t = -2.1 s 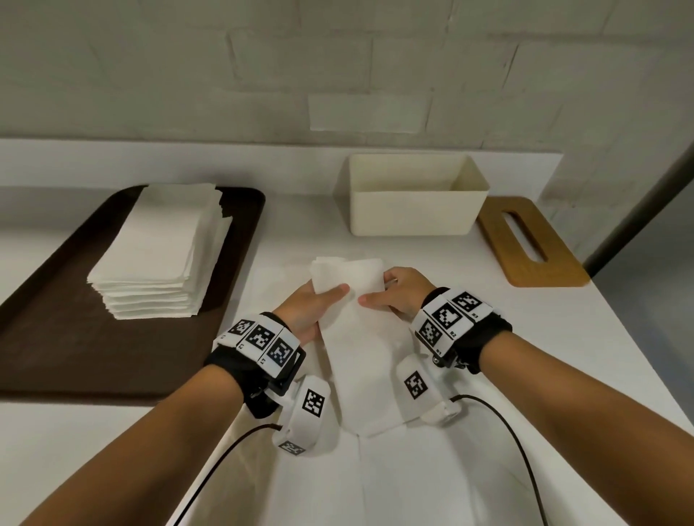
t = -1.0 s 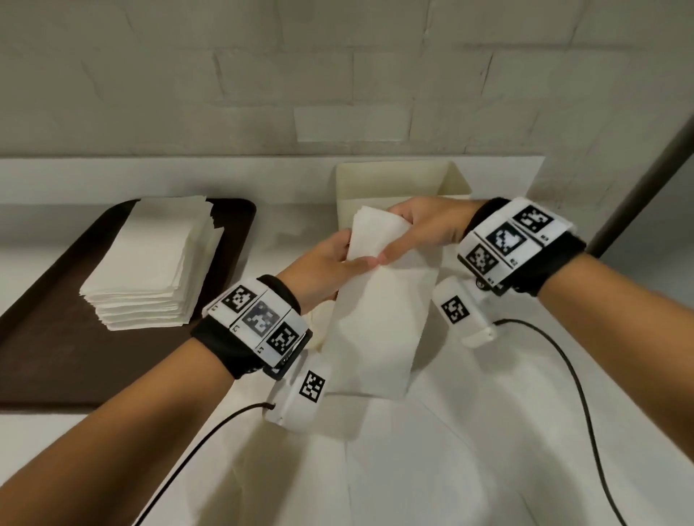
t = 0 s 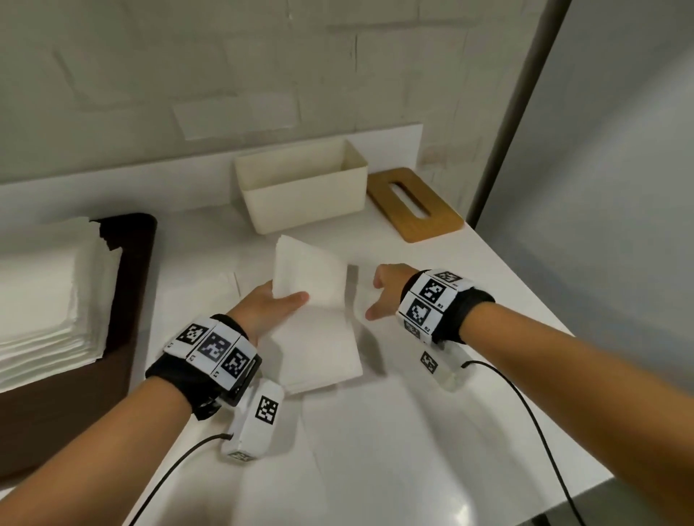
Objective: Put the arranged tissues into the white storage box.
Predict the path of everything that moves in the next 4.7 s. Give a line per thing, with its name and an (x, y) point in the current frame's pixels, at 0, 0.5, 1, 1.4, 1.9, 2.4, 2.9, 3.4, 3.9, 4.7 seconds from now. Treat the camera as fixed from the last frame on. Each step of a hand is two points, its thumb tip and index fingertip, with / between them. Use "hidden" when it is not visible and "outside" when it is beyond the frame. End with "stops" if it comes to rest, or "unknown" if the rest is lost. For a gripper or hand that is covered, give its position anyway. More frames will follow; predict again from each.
stack of white tissues: (314, 317) (337, 311) (386, 306) (345, 312) (342, 302) (371, 288) (411, 260) (396, 257) (397, 248) (398, 242)
small bunch of white tissues: hidden hidden hidden (441, 339) (422, 277) hidden hidden hidden hidden hidden
left hand: (309, 292)/(308, 287) (330, 278)/(332, 276) (381, 266)/(376, 264) (333, 277)/(330, 269) (330, 269)/(324, 258) (368, 256)/(361, 233) (358, 275)/(359, 254) (351, 280)/(337, 250) (351, 262)/(339, 231) (348, 239)/(341, 203)
right hand: (364, 313)/(378, 286) (402, 216)/(408, 223) (401, 252)/(402, 259) (415, 324)/(443, 294) (405, 229)/(397, 213) (356, 230)/(371, 195) (442, 228)/(441, 213) (435, 260)/(430, 242) (438, 246)/(433, 219) (435, 253)/(434, 236)

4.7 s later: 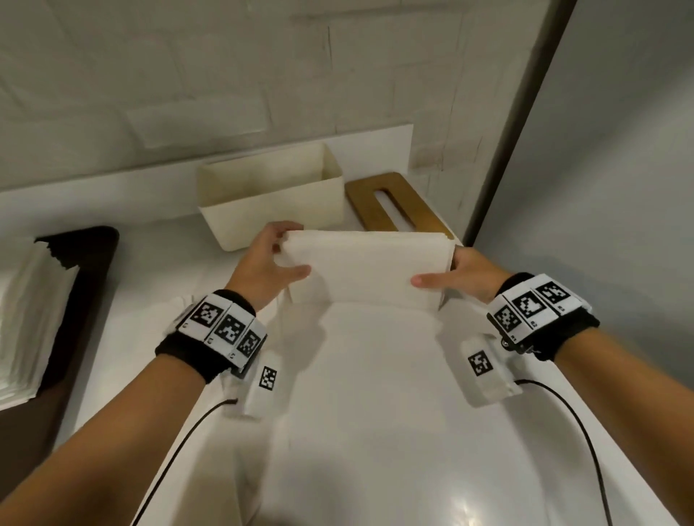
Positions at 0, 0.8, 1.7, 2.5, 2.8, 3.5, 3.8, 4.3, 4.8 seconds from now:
stack of white tissues: (369, 268) (370, 256) (376, 284) (360, 234) (359, 236) (358, 238) (379, 219) (354, 225) (372, 297)
left hand: (310, 265)/(303, 224) (318, 244)/(314, 232) (335, 306)/(333, 274) (335, 209)/(335, 190) (345, 213)/(334, 188) (353, 206)/(335, 177) (365, 258)/(348, 229) (297, 237)/(287, 213) (332, 319)/(332, 286)
right hand: (410, 282)/(414, 258) (412, 257)/(411, 243) (420, 297)/(416, 271) (344, 246)/(355, 217) (354, 249)/(362, 217) (346, 229)/(355, 201) (363, 218)/(369, 204) (411, 234)/(407, 204) (408, 313)/(401, 283)

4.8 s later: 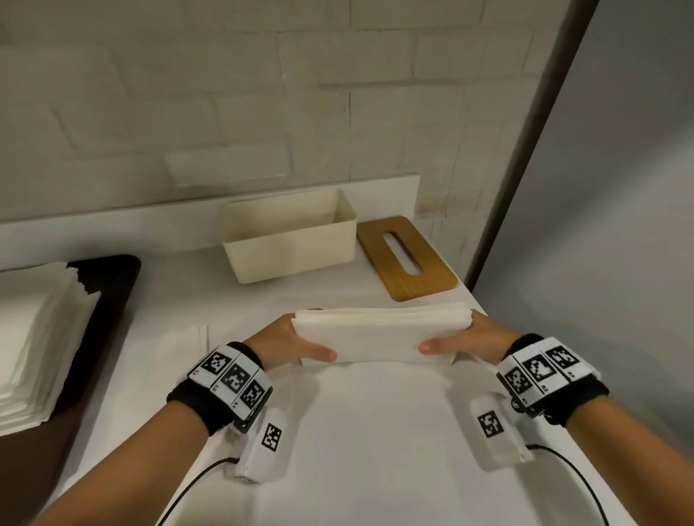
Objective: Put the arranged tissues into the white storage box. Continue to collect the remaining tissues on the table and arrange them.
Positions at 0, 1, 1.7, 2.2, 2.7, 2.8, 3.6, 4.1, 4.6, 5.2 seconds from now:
stack of white tissues: (382, 334) (382, 316) (281, 214) hidden hidden hidden hidden hidden hidden hidden
stack of white tissues: hidden hidden hidden hidden (263, 447) (263, 447) (228, 447) (236, 415) (211, 425) (195, 436)
left hand: (344, 354)/(344, 322) (335, 332)/(326, 313) (244, 222)/(232, 223) (242, 205)/(231, 212) (176, 386)/(167, 363) (170, 429)/(165, 392) (205, 384)/(211, 382) (191, 383)/(201, 368) (167, 394)/(187, 390) (177, 395)/(188, 393)
right hand: (416, 352)/(409, 321) (414, 329)/(413, 301) (326, 209)/(330, 199) (327, 205)/(329, 188) (230, 390)/(228, 363) (211, 416)/(214, 382) (276, 384)/(276, 382) (271, 351)/(266, 353) (232, 376)/(231, 370) (220, 386)/(222, 384)

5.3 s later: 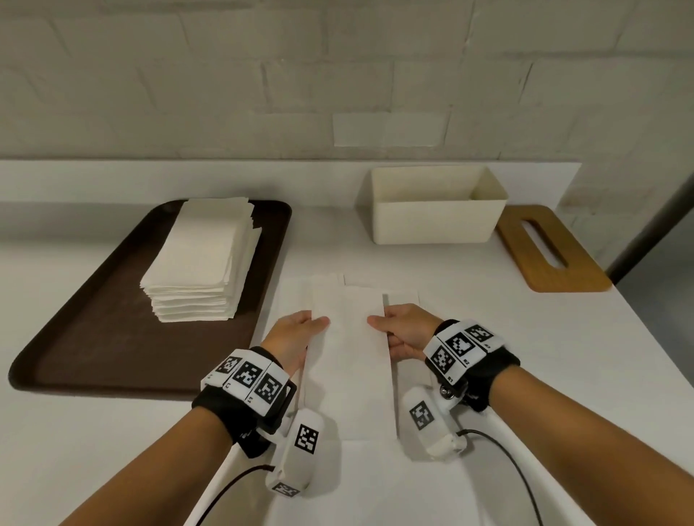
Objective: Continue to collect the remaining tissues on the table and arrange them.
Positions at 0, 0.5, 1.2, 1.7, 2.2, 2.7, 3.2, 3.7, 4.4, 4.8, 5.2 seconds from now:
stack of white tissues: (350, 361) (320, 366) (319, 367) (342, 362) (273, 362) (282, 372) (333, 314) (336, 212) (363, 280) (303, 305) (298, 316)
white folded tissue: hidden (397, 351) (367, 323) hidden hidden hidden hidden hidden hidden hidden hidden
white folded tissue: hidden hidden hidden hidden (390, 375) (430, 331) (454, 226) (399, 261) hidden hidden hidden
white folded tissue: hidden hidden hidden hidden hidden (454, 345) (454, 345) (454, 345) (412, 328) (402, 324) (376, 286)
left hand: (327, 322)/(324, 319) (291, 334)/(306, 324) (312, 313)/(329, 320) (315, 321)/(317, 326) (243, 316)/(256, 317) (259, 321)/(273, 322) (308, 267)/(315, 263) (335, 202)/(336, 207) (347, 235)/(356, 233) (283, 260)/(285, 257) (278, 275)/(283, 272)
right hand: (366, 321)/(364, 323) (390, 338)/(414, 323) (372, 308)/(370, 262) (346, 346)/(359, 288) (355, 355)/(376, 333) (417, 281)/(419, 274) (490, 182)/(494, 171) (401, 186)/(405, 176) (362, 191)/(363, 184) (401, 320)/(428, 304) (368, 267)/(375, 234)

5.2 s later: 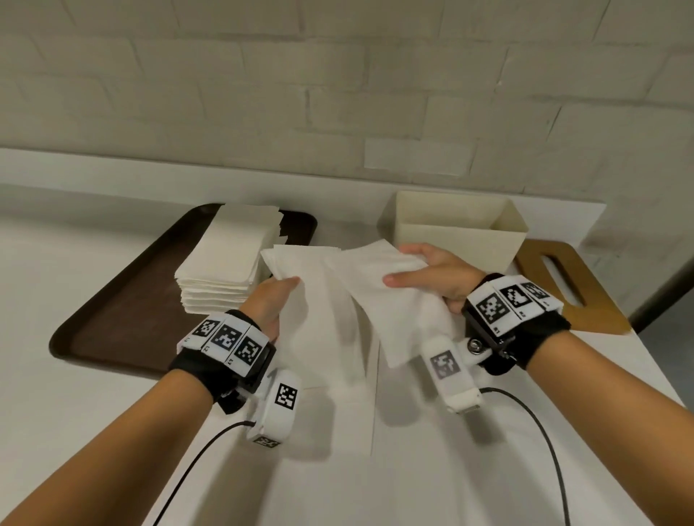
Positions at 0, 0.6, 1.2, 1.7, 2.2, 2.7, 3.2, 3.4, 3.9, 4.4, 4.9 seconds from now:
stack of white tissues: (314, 320) (319, 326) (283, 362) (311, 366) (320, 350) (297, 328) (420, 293) (440, 300) (466, 306) (475, 274) (470, 249)
white folded tissue: hidden hidden (339, 332) (361, 268) hidden hidden hidden hidden hidden hidden hidden
white folded tissue: hidden hidden hidden (349, 431) (349, 431) (383, 333) hidden hidden hidden hidden hidden
left hand: (300, 280)/(304, 278) (292, 289)/(313, 295) (261, 329)/(271, 325) (287, 325)/(294, 321) (291, 314)/(299, 311) (271, 297)/(279, 290) (395, 250)/(422, 256) (420, 237)/(450, 252) (474, 264)/(473, 264) (493, 216)/(487, 238) (448, 197)/(453, 206)
right hand: (384, 282)/(395, 251) (311, 315)/(347, 268) (341, 337)/(352, 329) (378, 255)/(381, 256) (353, 317)/(360, 323) (400, 305)/(402, 301) (443, 256)/(437, 254) (456, 267)/(452, 267) (487, 271)/(480, 268) (520, 224)/(553, 185) (486, 285)/(506, 254)

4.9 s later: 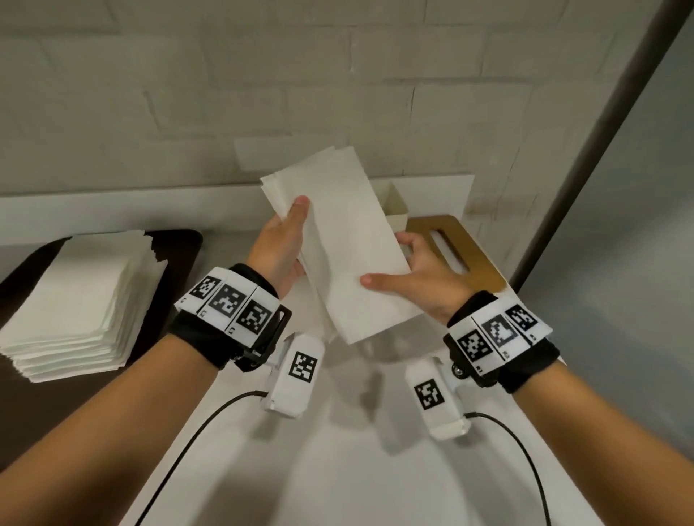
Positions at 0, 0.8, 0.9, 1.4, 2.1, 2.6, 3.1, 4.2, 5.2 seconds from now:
stack of white tissues: (342, 244) (371, 285) (367, 283) (358, 299) (355, 272) (360, 266) (355, 251) (365, 263) (359, 292)
left hand: (305, 194)/(320, 201) (327, 325)/(325, 309) (315, 298)/(313, 285) (315, 306)/(314, 285) (317, 281)/(313, 262) (335, 256)/(331, 241) (353, 245)/(348, 223) (359, 257)/(341, 228) (313, 299)/(316, 274)
right hand: (360, 278)/(379, 242) (404, 242)/(401, 233) (419, 259)/(413, 247) (396, 298)/(403, 288) (385, 270)/(391, 262) (372, 279)/(375, 263) (343, 271)/(349, 250) (364, 255)/(367, 239) (405, 297)/(399, 273)

